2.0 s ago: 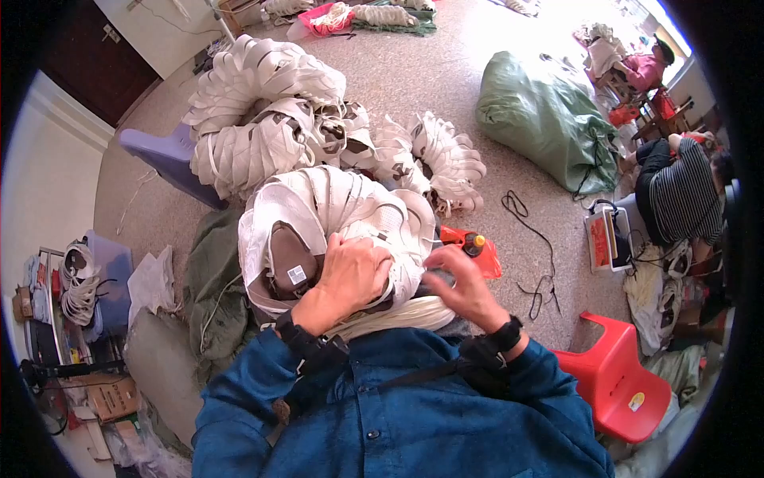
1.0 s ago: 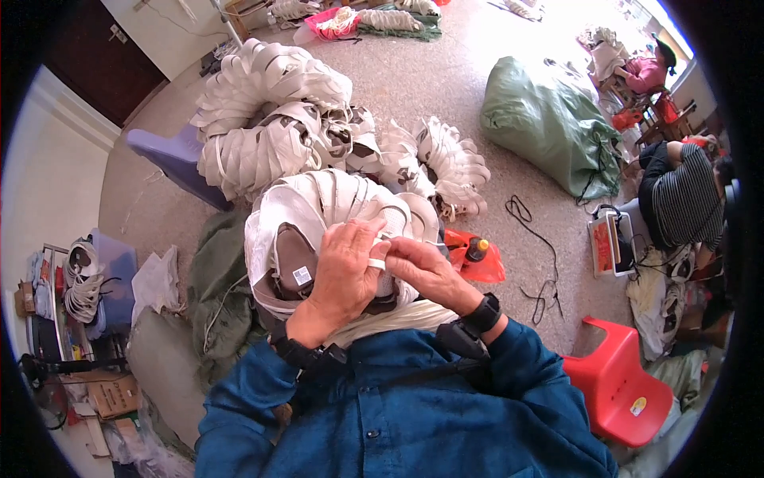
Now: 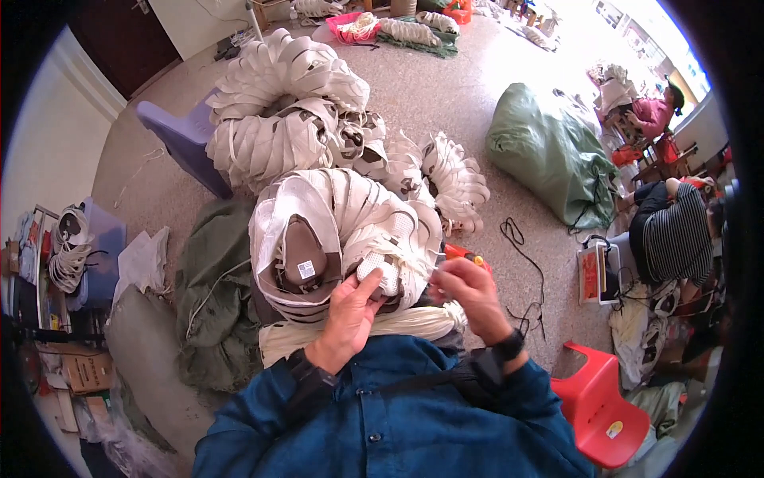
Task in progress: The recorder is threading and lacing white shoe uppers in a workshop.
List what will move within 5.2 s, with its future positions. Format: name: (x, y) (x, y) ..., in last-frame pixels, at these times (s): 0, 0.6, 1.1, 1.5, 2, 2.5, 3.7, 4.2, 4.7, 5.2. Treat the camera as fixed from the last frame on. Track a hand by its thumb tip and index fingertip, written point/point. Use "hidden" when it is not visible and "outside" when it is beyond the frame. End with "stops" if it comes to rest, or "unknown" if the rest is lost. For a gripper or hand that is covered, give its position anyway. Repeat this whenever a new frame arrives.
white shoelace: (412, 263) (394, 261) (393, 258) (378, 250) (324, 207) (352, 242) (360, 249) (378, 251) (402, 275) (379, 242)
white shoe upper with mesh tongue: (392, 258) (389, 257) (388, 254) (378, 250) (389, 257) (392, 267) (388, 273) (391, 256) stops
right hand: (439, 273)/(436, 273) (402, 276)/(404, 279) (400, 276)/(400, 272) (390, 265)/(396, 262) (356, 19)/(326, 47) (364, 212)/(366, 208) (383, 255)/(383, 263) (410, 281)/(414, 286) (483, 310)/(487, 312) (413, 241)/(412, 247)

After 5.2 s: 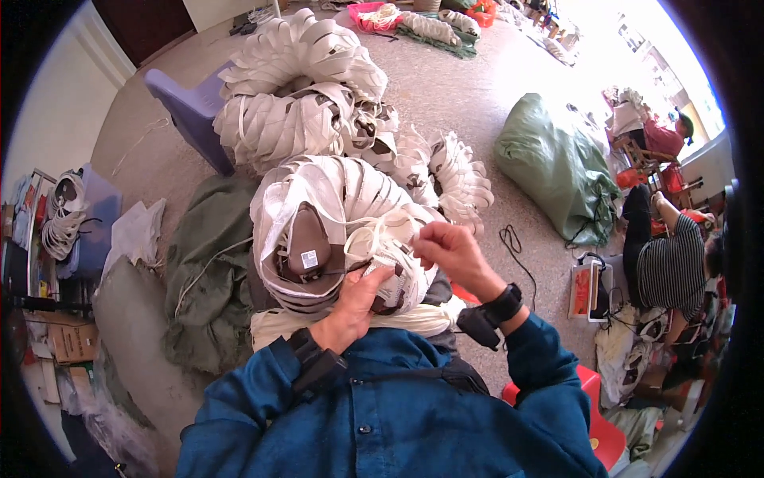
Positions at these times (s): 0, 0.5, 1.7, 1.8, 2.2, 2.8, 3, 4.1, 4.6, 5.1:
white shoelace: (384, 239) (378, 240) (368, 238) (369, 236) (374, 243) (378, 246) (378, 246) (391, 259) (407, 270) (437, 279)
white shoe upper with mesh tongue: (394, 256) (388, 252) (382, 255) (377, 250) (386, 253) (391, 256) (391, 256) (396, 259) (397, 256) (397, 252)
left hand: (391, 268)/(395, 262) (388, 263)/(395, 263) (389, 268)/(397, 270) (384, 268)/(394, 270) (385, 273)/(394, 270) (389, 269)/(396, 266) (388, 268)/(396, 267) (368, 264)/(378, 254) (367, 257)/(370, 248) (405, 294)/(403, 281)
right hand: (418, 241)/(417, 247) (400, 259)/(404, 260) (393, 270)/(399, 265) (389, 267)/(394, 261) (396, 271)/(398, 270) (415, 287)/(416, 284) (407, 285)/(409, 281) (410, 283)/(418, 287) (457, 283)/(453, 304) (580, 280)/(567, 290)

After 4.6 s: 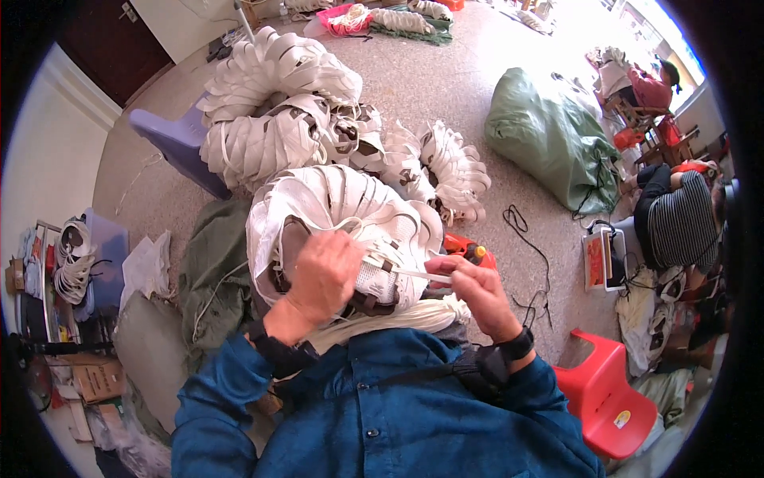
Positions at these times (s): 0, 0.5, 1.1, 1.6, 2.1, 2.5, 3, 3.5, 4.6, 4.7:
white shoelace: (400, 268) (436, 272) (404, 269) (405, 266) (400, 264) (402, 253) (386, 256) (383, 270) (368, 262) (368, 264)
white shoe upper with mesh tongue: (389, 256) (391, 251) (393, 253) (391, 254) (391, 254) (396, 249) (388, 246) (384, 242) stops
left hand: (359, 261)/(362, 251) (405, 292)/(401, 279) (397, 285)/(399, 275) (397, 286)/(400, 276) (398, 287)/(400, 275) (399, 286)/(402, 274) (387, 279)/(390, 276) (340, 319)/(345, 321) (319, 240)/(326, 248) (312, 246)/(318, 254)
right hand: (453, 275)/(453, 296) (585, 253)/(573, 266) (426, 288)/(423, 292) (422, 282)/(425, 283) (419, 287)/(421, 285) (419, 283)/(419, 280) (391, 298)/(407, 279) (410, 273)/(415, 257) (404, 273)/(423, 273) (404, 274)/(423, 273)

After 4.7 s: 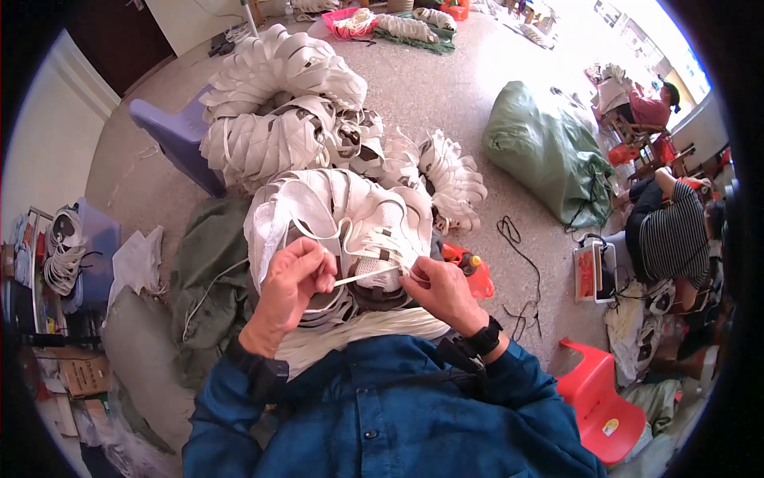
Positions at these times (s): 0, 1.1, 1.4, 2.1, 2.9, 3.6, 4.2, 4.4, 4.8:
white shoelace: (372, 270) (372, 275) (359, 283) (389, 249) (401, 244) (404, 236) (376, 234) (345, 224) (356, 243)
white shoe upper with mesh tongue: (384, 249) (384, 248) (385, 250) (389, 251) (390, 254) (385, 252) (387, 249) (378, 263) (381, 235)
left hand: (320, 250)/(325, 259) (322, 287)/(325, 291) (260, 298)/(261, 305) (365, 260)/(373, 243) (354, 258)/(362, 249) (349, 245)/(348, 246) (354, 248)/(353, 244) (361, 248)/(358, 249) (360, 258)/(357, 254)
right hand: (405, 281)/(423, 281) (403, 276)/(417, 273) (399, 274)/(415, 272) (403, 278)/(412, 250) (436, 226)/(421, 228) (482, 223)/(474, 219) (416, 183)/(407, 168) (350, 204)/(332, 191) (378, 269)/(372, 262)

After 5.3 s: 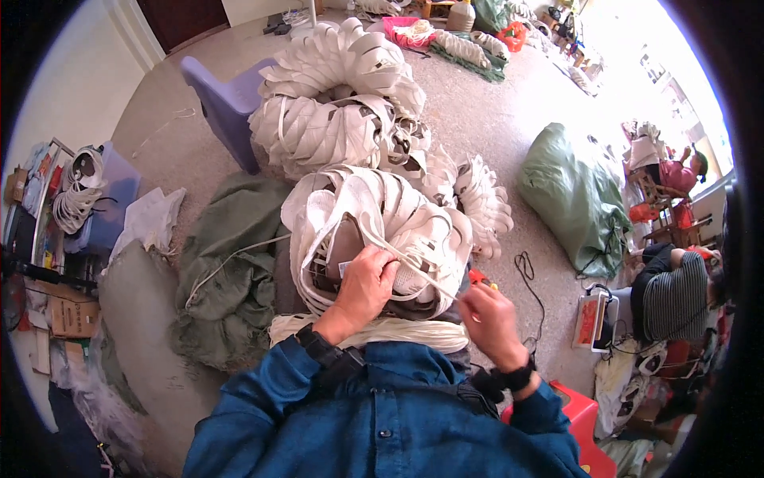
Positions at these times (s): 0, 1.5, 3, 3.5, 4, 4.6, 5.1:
white shoelace: (413, 265) (424, 271) (444, 286) (425, 272) (416, 273) (420, 274) (409, 276)
left hand: (397, 262)/(395, 258) (400, 261)/(397, 253) (406, 299)/(413, 282) (429, 299)/(430, 283) (433, 307)/(434, 291) (413, 298)/(407, 298) (396, 312)/(397, 308)
right hand: (461, 302)/(468, 304) (484, 324)/(481, 323) (548, 306)/(541, 299) (455, 296)/(454, 292) (448, 300)/(448, 294) (437, 307)/(448, 291) (435, 281)/(438, 277)

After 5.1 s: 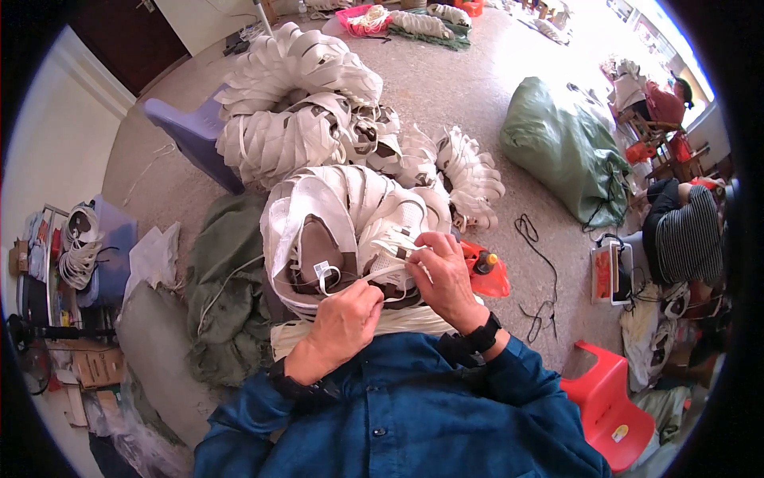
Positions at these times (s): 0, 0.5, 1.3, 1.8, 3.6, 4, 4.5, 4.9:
white shoelace: (384, 265) (407, 255) (400, 260) (386, 249) (374, 237) (380, 235) (370, 235) (374, 236)
left hand: (378, 304)/(378, 299) (408, 260)/(416, 270) (383, 282)/(380, 270) (381, 280)/(387, 264) (364, 248)/(363, 245) (379, 259)/(375, 255) (370, 259)/(367, 254) (370, 256)/(368, 254)
right hand: (413, 266)/(416, 260) (419, 281)/(436, 286) (419, 283)/(430, 264) (403, 274)/(399, 260) (391, 205)/(380, 199) (391, 207)/(382, 200) (391, 250)/(391, 245) (388, 264)/(392, 263)

